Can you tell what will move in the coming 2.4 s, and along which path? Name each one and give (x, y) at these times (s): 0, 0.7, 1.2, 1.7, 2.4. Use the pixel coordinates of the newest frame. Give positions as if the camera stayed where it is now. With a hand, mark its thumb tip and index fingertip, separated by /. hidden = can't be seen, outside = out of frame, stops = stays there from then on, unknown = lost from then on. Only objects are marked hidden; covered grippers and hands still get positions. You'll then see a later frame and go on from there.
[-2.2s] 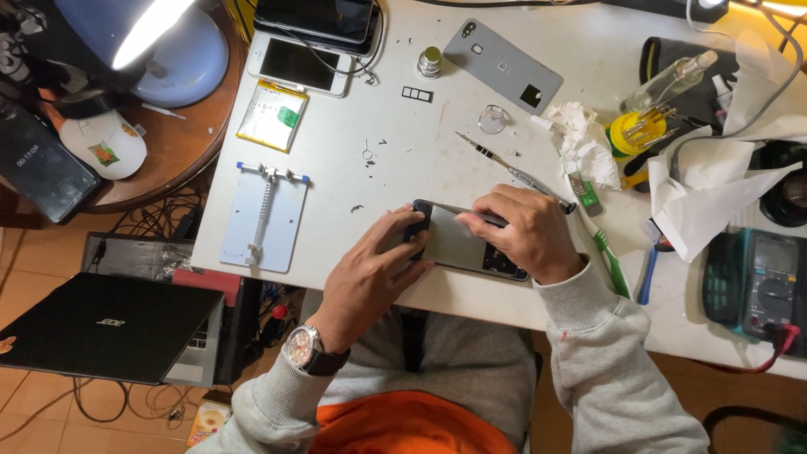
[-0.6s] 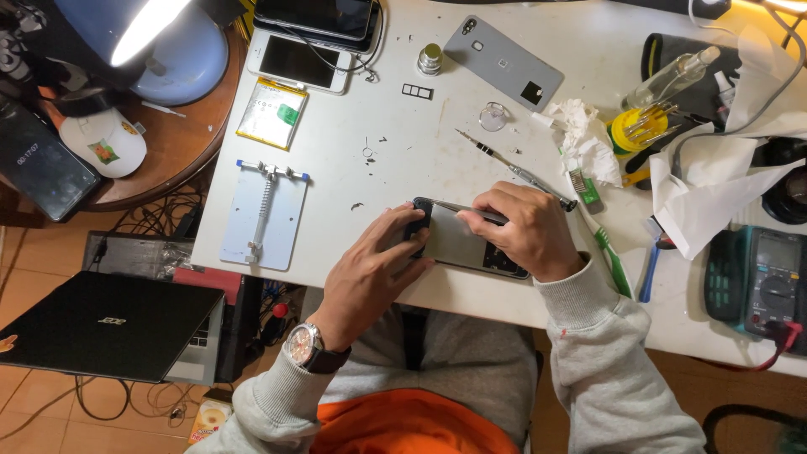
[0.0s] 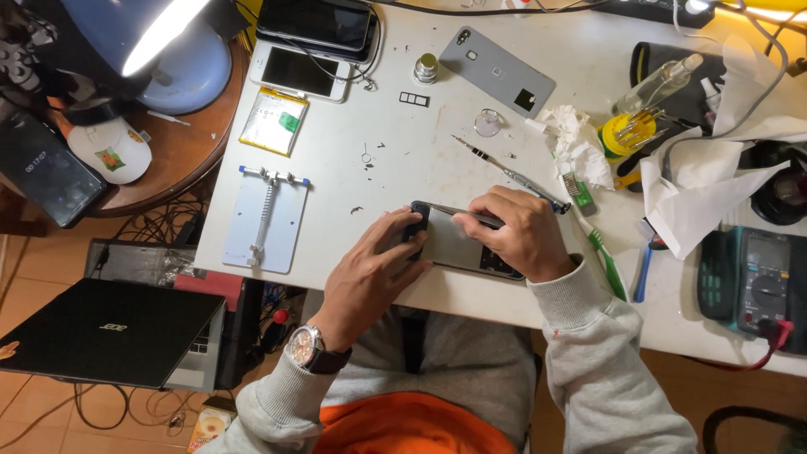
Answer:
right hand: (458, 211)/(475, 216) (460, 213)/(475, 218) (459, 218)/(468, 212) (459, 221)/(455, 214) (462, 216)/(453, 213)

